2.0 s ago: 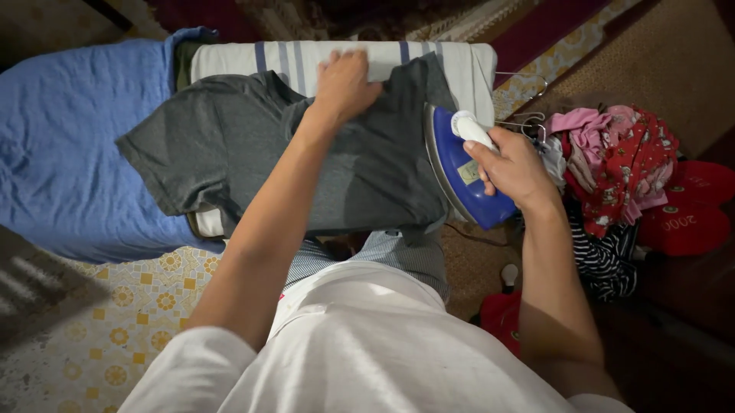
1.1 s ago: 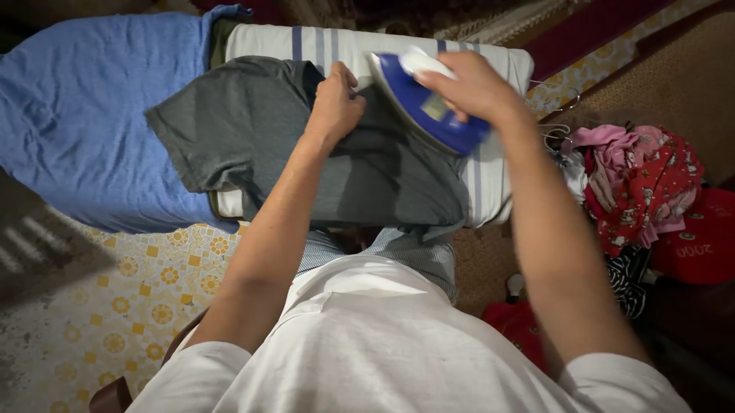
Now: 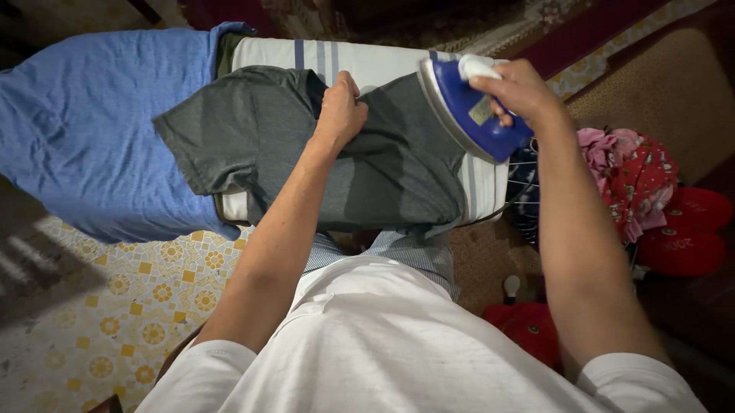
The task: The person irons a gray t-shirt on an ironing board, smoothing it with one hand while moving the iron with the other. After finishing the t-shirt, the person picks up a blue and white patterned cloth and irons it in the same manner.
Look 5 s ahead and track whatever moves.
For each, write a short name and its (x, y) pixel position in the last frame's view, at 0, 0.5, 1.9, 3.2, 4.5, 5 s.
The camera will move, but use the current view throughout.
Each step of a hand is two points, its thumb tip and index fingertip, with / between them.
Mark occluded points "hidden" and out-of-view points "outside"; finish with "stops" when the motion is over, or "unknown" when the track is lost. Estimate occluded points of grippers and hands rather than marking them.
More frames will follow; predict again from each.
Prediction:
blue and white iron: (474, 108) (407, 96) (530, 153) (401, 262) stops
gray t-shirt: (308, 149) (310, 153) (474, 202) outside outside outside
left hand: (357, 104)/(353, 92) (352, 101)/(350, 90) (426, 142)/(434, 132) (66, 234)/(71, 214) outside (26, 121)/(12, 105)
right hand: (470, 83)/(470, 90) (397, 65)/(405, 79) (533, 137)/(555, 132) (247, 154)/(248, 150) (146, 259)/(162, 256) (198, 118)/(207, 123)

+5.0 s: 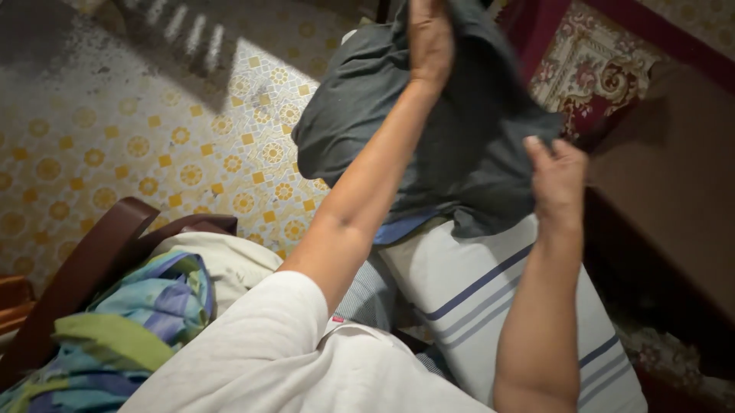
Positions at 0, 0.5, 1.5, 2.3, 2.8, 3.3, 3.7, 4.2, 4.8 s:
gray t-shirt: (442, 126) (452, 116) (435, 92) (445, 97) (446, 97) (473, 121) stops
left hand: (435, 1)/outside outside (330, 148)/(341, 133) (384, 216)/(393, 206) (439, 175)/(445, 168) (460, 191)/(468, 187) (502, 284)/(512, 284) outside outside
right hand: (529, 137)/(530, 147) (582, 105)/(587, 107) (581, 91)/(575, 84) (624, 79)/(620, 75) (537, 149)/(550, 136) (497, 186)/(499, 166) (508, 295)/(510, 279) outside outside

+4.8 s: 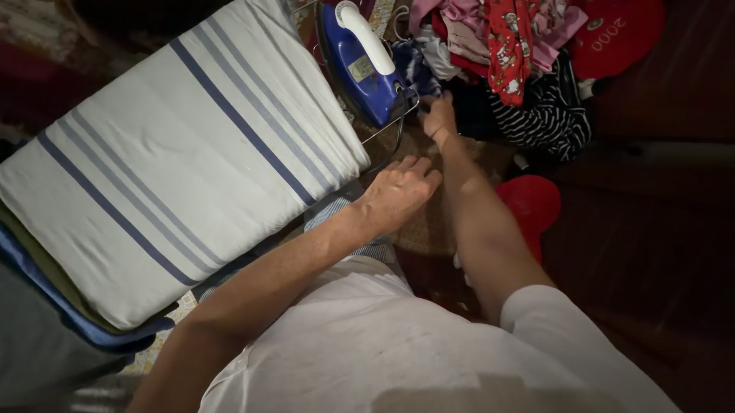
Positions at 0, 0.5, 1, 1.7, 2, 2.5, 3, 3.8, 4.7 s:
navy and white tie-dye garment: (418, 71) (429, 74) (519, 107) (218, 143) (221, 120) (207, 129) (139, 152) (181, 156) (191, 165)
left hand: (416, 194)/(427, 183) (412, 189)/(423, 176) (435, 184)/(450, 137) (151, 175)/(147, 157) (256, 223)/(200, 187) (147, 198)/(137, 179) (85, 235)/(116, 221) (165, 207)/(156, 203) (113, 239)/(110, 207)
right hand: (424, 112)/(427, 99) (466, 87)/(468, 88) (608, 94)/(622, 78) (175, 80)/(151, 55) (254, 159)/(260, 139) (233, 145)/(211, 92) (116, 105)/(70, 74) (198, 123)/(187, 109) (214, 64)/(185, 64)

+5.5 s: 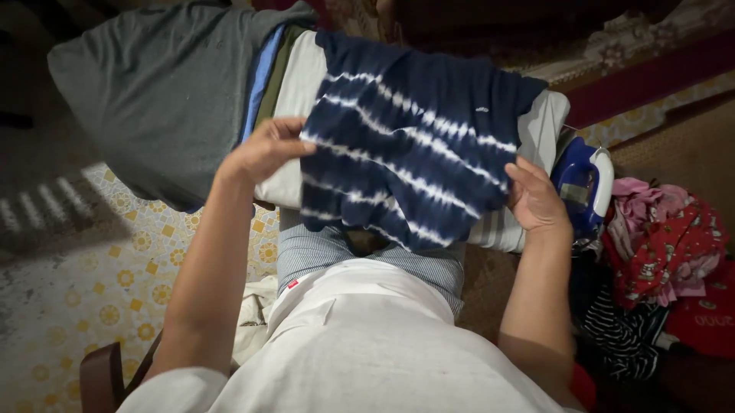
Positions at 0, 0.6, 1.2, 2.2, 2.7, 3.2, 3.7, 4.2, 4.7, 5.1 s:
blue and white iron: (582, 187) (582, 187) (582, 187) (582, 187) (582, 187) (582, 187) (582, 187) (572, 208) (574, 217) (490, 203)
navy and white tie-dye garment: (411, 138) (414, 131) (454, 68) (425, 121) (407, 136) (411, 132) (416, 139) (428, 147) (413, 146) (426, 146)
left hand: (317, 151)/(327, 132) (348, 125)/(341, 114) (340, 57)/(343, 15) (349, 52)/(360, 3) (495, 126)/(491, 105) (521, 81)/(518, 89) (520, 140)/(530, 115) (497, 244)/(505, 232) (408, 222)/(418, 212) (361, 169)/(361, 148)
right hand: (509, 162)/(495, 152) (498, 121)/(489, 114) (593, 84)/(576, 64) (536, 94)/(556, 54) (488, 165)/(493, 151) (499, 199)/(498, 186) (551, 213)/(570, 203) (569, 206)/(585, 201) (568, 203)/(584, 200) (478, 197)/(491, 193)

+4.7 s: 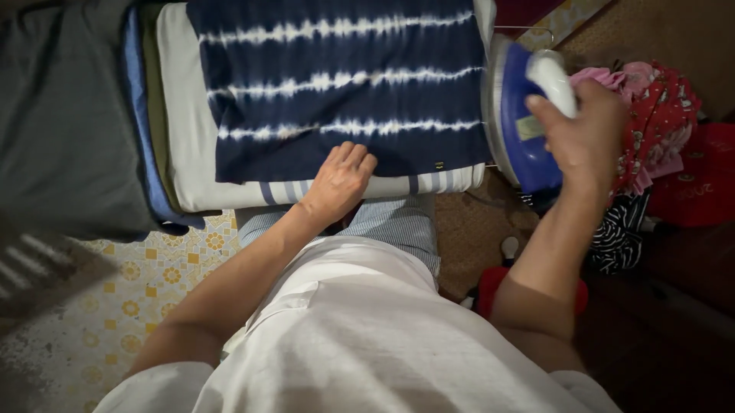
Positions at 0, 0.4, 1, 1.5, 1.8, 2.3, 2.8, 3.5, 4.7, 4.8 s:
blue and white iron: (529, 119) (429, 130) (396, 135) (289, 157) (244, 164) (265, 144) (272, 78) (238, 58) (308, 164) (320, 147)
navy and white tie-dye garment: (345, 89) (360, 85) (363, 81) (343, 90) (348, 87) (356, 76) (340, 76) (337, 76) (359, 82) (359, 82)
left hand: (364, 174)/(371, 161) (297, 132)/(287, 108) (238, 108)/(232, 104) (202, 148)/(193, 143) (199, 121)/(189, 108) (217, 28)/(205, 31) (199, 42)/outside (195, 138)/(181, 129) (248, 138)/(241, 90) (249, 136)/(240, 90)
right hand: (528, 105)/(546, 96) (425, 127)/(440, 118) (400, 123)/(414, 111) (295, 144)/(324, 130) (250, 149)/(253, 122) (279, 130)/(309, 111) (281, 52)/(306, 58) (225, 27)/(259, 33) (331, 170)/(350, 144) (340, 150)/(365, 122)

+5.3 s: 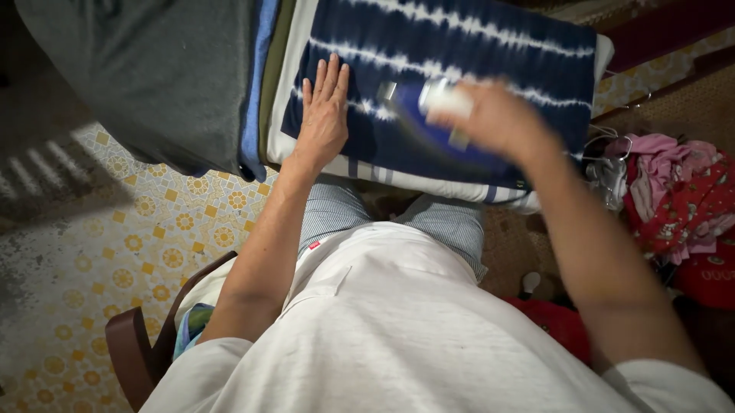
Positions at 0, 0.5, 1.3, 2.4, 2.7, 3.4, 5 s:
blue and white iron: (443, 124) (424, 42) (549, 62) (574, 71) (544, 141) hidden (480, 164)
left hand: (333, 107)/(343, 65) (327, 106)/(327, 59) (436, 104)/(446, 59) (455, 94)/(460, 54) (452, 96)/(459, 53) (427, 81)/(429, 44) (391, 91)/(394, 54)
right hand: (435, 123)/(453, 113) (405, 12)/outside (544, 31)/(574, 20) (599, 18)/(604, 26) (556, 116)/(565, 121) unknown

